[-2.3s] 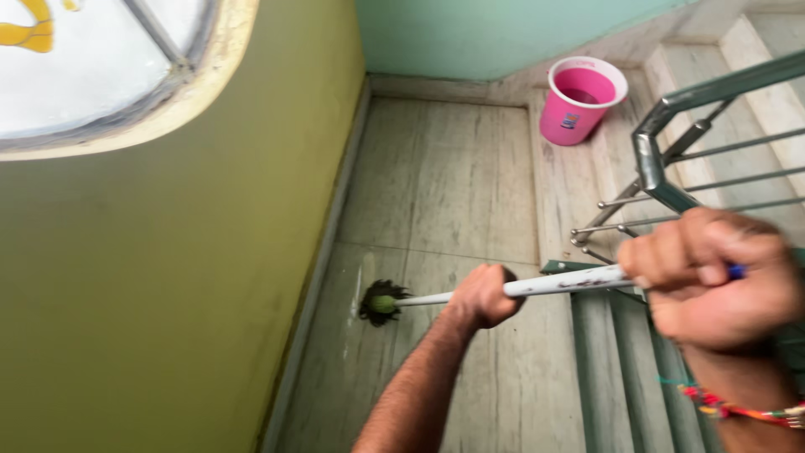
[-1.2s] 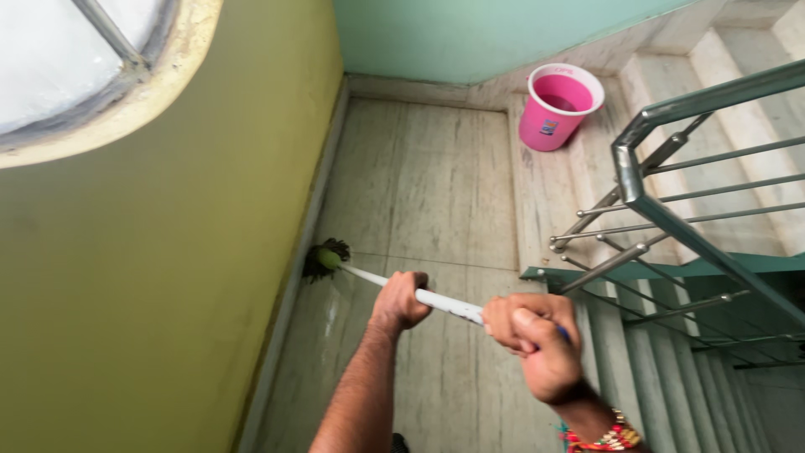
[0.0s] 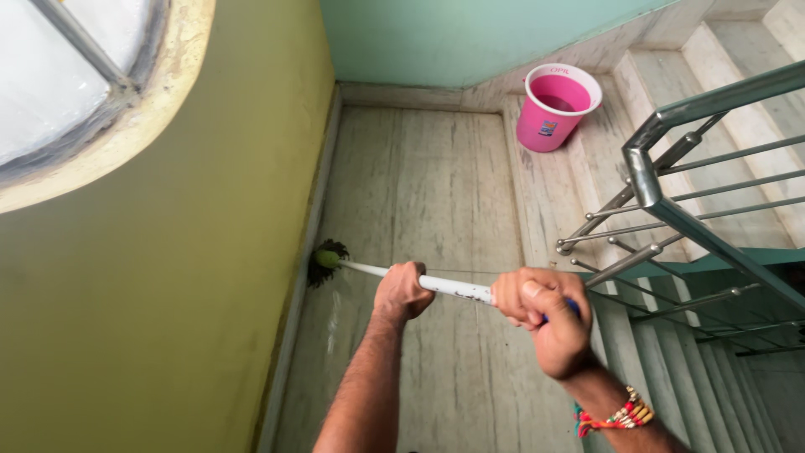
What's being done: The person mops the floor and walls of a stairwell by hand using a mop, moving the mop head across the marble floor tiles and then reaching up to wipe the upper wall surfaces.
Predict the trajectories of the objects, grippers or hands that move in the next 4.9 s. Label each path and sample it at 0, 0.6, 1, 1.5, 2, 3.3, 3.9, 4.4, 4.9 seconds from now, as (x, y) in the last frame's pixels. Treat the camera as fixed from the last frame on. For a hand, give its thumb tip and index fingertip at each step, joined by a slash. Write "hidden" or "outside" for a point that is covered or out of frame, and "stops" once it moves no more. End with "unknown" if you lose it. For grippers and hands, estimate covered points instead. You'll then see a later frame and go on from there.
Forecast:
white-handled string mop with green head: (435, 284) (531, 282) (627, 292) (695, 309) (675, 306) (656, 299) (698, 289) (673, 301) (654, 294)
left hand: (425, 284)/(422, 285) (519, 286)/(515, 288) (608, 291)/(606, 286) (674, 310)/(672, 309) (650, 304)/(634, 296) (618, 295)/(611, 289) (666, 302)/(648, 293) (637, 305)/(611, 296) (610, 295)/(601, 285)
right hand: (532, 289)/(545, 317) (693, 225)/(701, 270) outside outside outside outside outside outside outside

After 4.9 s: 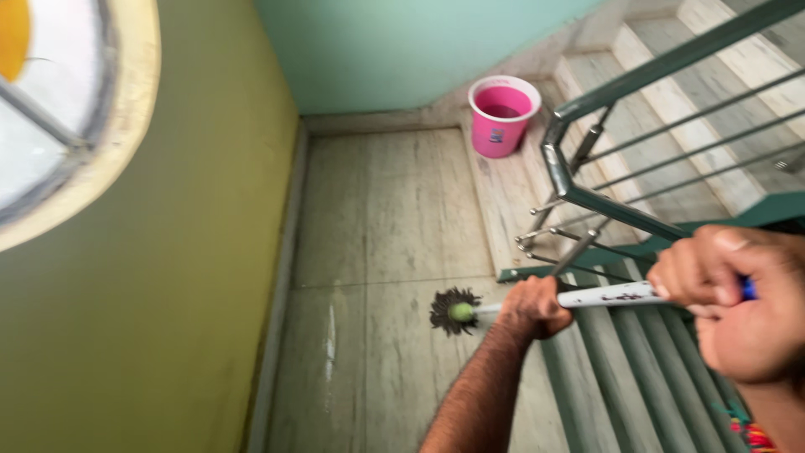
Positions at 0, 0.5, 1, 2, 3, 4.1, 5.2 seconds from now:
white-handled string mop with green head: (579, 298) (579, 292) (650, 315) (561, 311) (368, 354) (489, 332) (406, 342)
left hand: (559, 305)/(550, 296) (573, 299)/(556, 292) (629, 315)/(602, 318) (539, 315)/(525, 312) (363, 350)/(359, 350) (480, 325)/(470, 330) (406, 334)/(399, 338)
right hand: (735, 236)/(737, 293) (689, 270)/(697, 317) outside (755, 195)/(752, 259) (421, 319)/(442, 357) (621, 274)/(643, 316) (425, 324)/(462, 361)

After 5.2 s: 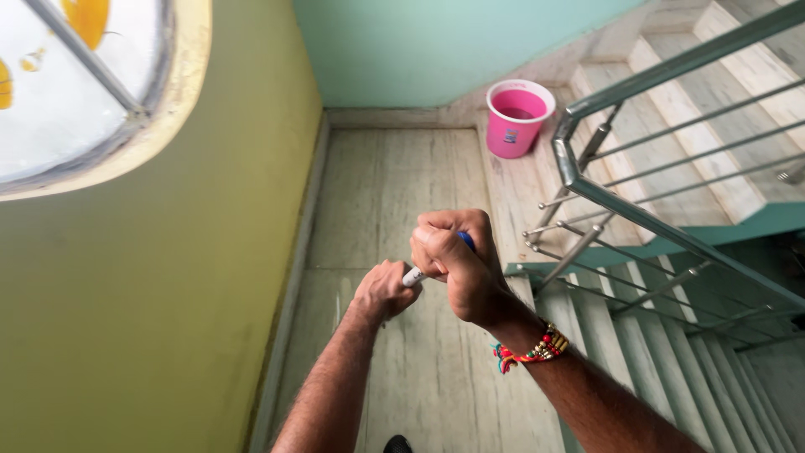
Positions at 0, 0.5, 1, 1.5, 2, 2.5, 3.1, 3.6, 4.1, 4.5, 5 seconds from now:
white-handled string mop with green head: (413, 277) (363, 275) (444, 265) (530, 253) (556, 252) (591, 275) (560, 257) (570, 265) (558, 276) (558, 256) (564, 263)
left hand: (413, 284)/(407, 288) (367, 281)/(357, 276) (440, 275)/(436, 271) (532, 267)/(525, 258) (551, 269)/(537, 258) (579, 288)/(562, 284) (557, 267)/(540, 262) (572, 285)/(552, 280) (562, 296)/(542, 285) (571, 266)/(558, 265) (570, 285)/(551, 278)
right hand: (428, 233)/(454, 264) (369, 233)/(392, 260) (497, 198)/(517, 233) (574, 202)/(592, 237) (638, 170)/(652, 209) (731, 202)/(737, 247) (625, 205)/(640, 239) (641, 162)/(661, 197) (601, 222)/(617, 258) (588, 195)/(604, 227) (607, 156)/(625, 191)

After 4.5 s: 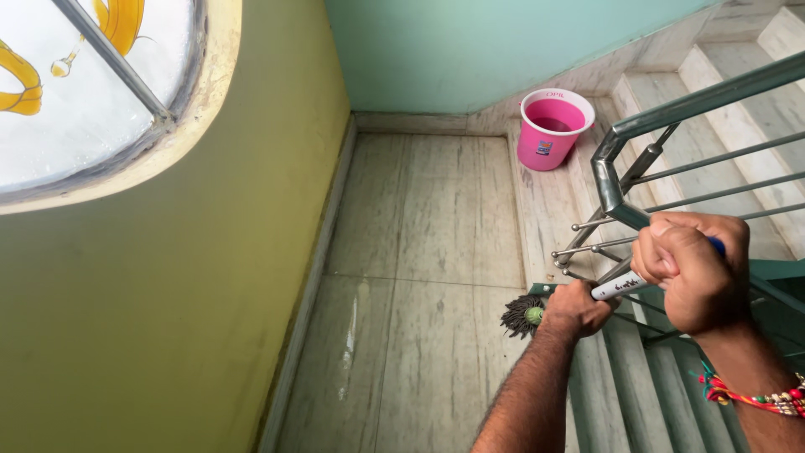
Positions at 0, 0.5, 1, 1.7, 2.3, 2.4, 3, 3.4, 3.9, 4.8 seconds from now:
white-handled string mop with green head: (608, 291) (615, 300) (599, 310) (618, 278) (568, 225) (570, 227) (597, 265) (591, 282) (580, 273) (533, 268)
left hand: (616, 301)/(598, 297) (614, 322)/(589, 310) (599, 323)/(580, 312) (611, 304)/(590, 285) (581, 271)/(571, 254) (585, 263)/(586, 245) (586, 292)/(575, 283) (575, 296)/(563, 283) (568, 286)/(554, 275) (528, 281)/(518, 267)
right hand: (664, 230)/(682, 269) (690, 186)/(712, 229) (646, 276)/(665, 315) (692, 165)/(717, 212) (554, 204)/(568, 233) (551, 209)/(566, 235) (663, 132)/(688, 181) (675, 211)/(690, 256) (654, 220)/(671, 260) (564, 224)/(575, 258)

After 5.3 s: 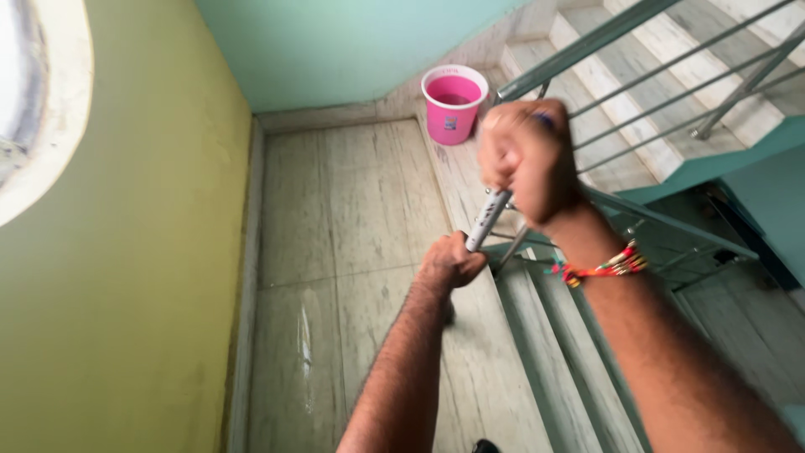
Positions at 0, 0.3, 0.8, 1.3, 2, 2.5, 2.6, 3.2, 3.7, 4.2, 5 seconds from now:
white-handled string mop with green head: (478, 234) (499, 244) (489, 259) (478, 215) (485, 223) (512, 253) (509, 253) (544, 266) (486, 296) (474, 282) (576, 321)
left hand: (475, 256)/(463, 256) (493, 267)/(475, 263) (482, 271)/(468, 263) (486, 221)/(471, 224) (495, 234)/(484, 239) (521, 258)/(508, 262) (518, 257)/(506, 262) (536, 277)/(529, 273) (489, 298)/(479, 302) (476, 285)/(468, 286) (583, 325)/(566, 325)
right hand: (497, 115)/(516, 156) (553, 94)/(581, 135) (541, 183)/(563, 220) (496, 155)/(514, 186) (522, 124)/(547, 168) (587, 207)/(600, 239) (580, 221)/(593, 250) (695, 189)/(696, 230) (621, 244)/(625, 273) (598, 243)/(598, 269) (777, 315)/(776, 345)

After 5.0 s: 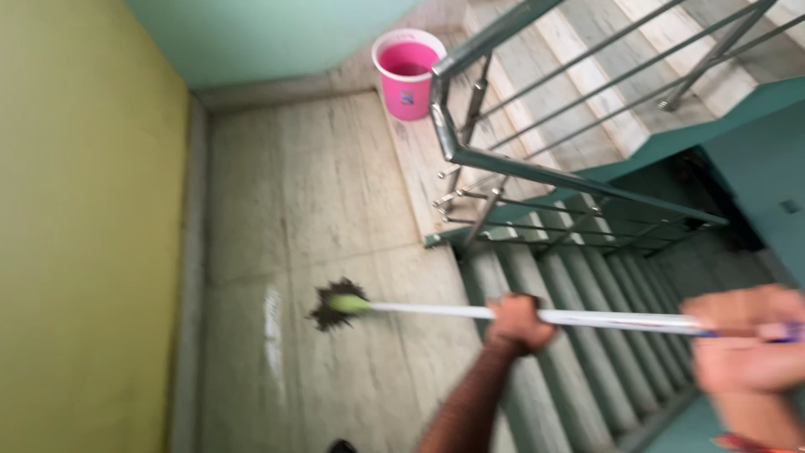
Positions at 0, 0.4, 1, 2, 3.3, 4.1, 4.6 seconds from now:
white-handled string mop with green head: (553, 317) (474, 286) (541, 263) (519, 256) (415, 234) (395, 236) (421, 228)
left hand: (560, 321)/(542, 318) (468, 292)/(461, 287) (534, 269)/(527, 278) (509, 265)/(502, 270) (412, 238)/(409, 243) (389, 244)/(383, 240) (406, 228)/(399, 225)
right hand: (766, 320)/(761, 351) (625, 256)/(623, 284) (737, 215)/(744, 256) (701, 200)/(708, 249) (518, 195)/(521, 232) (454, 191)/(478, 227) (519, 161)/(530, 199)

